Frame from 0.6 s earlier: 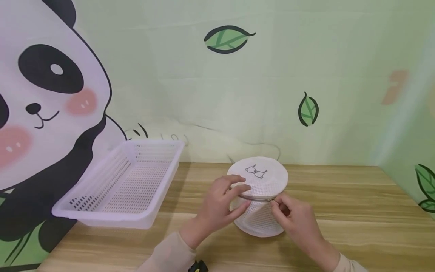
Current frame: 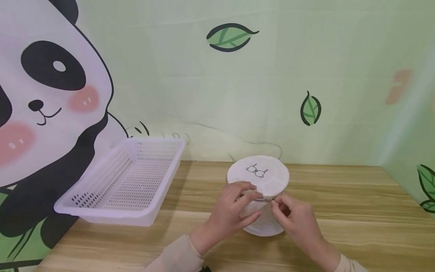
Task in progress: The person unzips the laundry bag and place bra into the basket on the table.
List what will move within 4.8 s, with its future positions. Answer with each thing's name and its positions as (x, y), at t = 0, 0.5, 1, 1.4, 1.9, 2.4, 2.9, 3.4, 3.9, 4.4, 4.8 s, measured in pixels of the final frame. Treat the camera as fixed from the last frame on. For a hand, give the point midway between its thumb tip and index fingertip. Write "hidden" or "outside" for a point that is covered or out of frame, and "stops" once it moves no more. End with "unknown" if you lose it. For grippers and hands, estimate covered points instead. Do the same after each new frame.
left hand: (255, 199) (253, 198) (252, 197) (250, 196) (249, 196) (247, 195) (245, 194) (242, 192) (239, 188) (234, 184) (231, 181)

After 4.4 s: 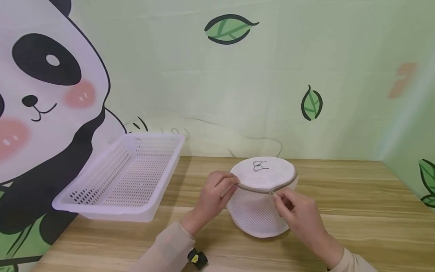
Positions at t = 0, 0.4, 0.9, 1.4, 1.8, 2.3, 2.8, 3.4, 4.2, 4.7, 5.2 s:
white mesh zippered laundry bag: (262, 196) (260, 198) (256, 200) (256, 201) (253, 201) (254, 202) stops
left hand: (234, 180) (231, 177) (225, 172) (224, 171) (221, 170) (223, 171) (230, 175) (239, 179) (251, 190) (254, 193) (253, 194)
right hand: (269, 195) (269, 194) (271, 194) (271, 195) (271, 194) (271, 195) (270, 196) (270, 196) (267, 198) (264, 201) (261, 204)

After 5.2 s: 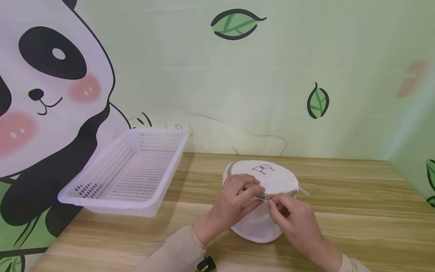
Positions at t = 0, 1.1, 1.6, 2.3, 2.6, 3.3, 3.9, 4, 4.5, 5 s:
left hand: (257, 191) (250, 189) (247, 187) (245, 186) (245, 185) (244, 184) (244, 184) (245, 184) (247, 183) (250, 183)
right hand: (264, 201) (265, 202) (268, 198) (273, 196) (274, 196) (278, 195) (279, 194) (279, 194) (280, 193) (287, 186)

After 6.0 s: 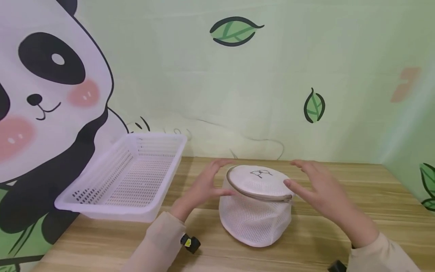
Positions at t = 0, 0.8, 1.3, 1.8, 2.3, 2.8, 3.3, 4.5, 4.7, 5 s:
white mesh zippered laundry bag: (256, 205) (256, 206) (257, 206) (256, 207) (257, 209) (259, 211) (261, 213) stops
left hand: (231, 174) (227, 173) (226, 176) (229, 178) (230, 182) (232, 186) (233, 190) stops
right hand: (280, 169) (268, 172) (262, 175) (255, 182) (256, 186) (258, 189) (258, 196) (267, 193) (267, 190) (272, 186)

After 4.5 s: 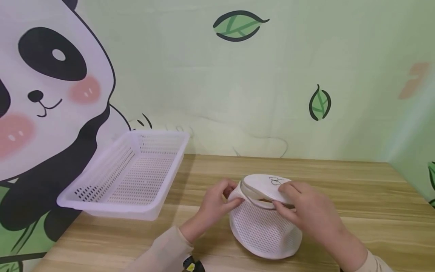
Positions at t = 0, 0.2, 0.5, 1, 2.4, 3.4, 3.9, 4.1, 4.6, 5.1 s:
right hand: (271, 193) (272, 190) (276, 186) (286, 175) (336, 173) (347, 199) (343, 205) unknown

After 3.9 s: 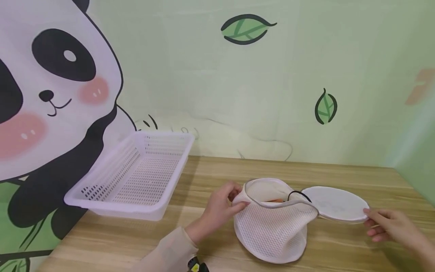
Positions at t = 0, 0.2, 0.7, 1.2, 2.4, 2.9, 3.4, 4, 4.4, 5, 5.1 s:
left hand: (241, 193) (241, 193) (241, 193) (241, 193) (242, 192) (242, 192) (244, 195) (245, 198) (244, 194) (248, 192) (250, 191)

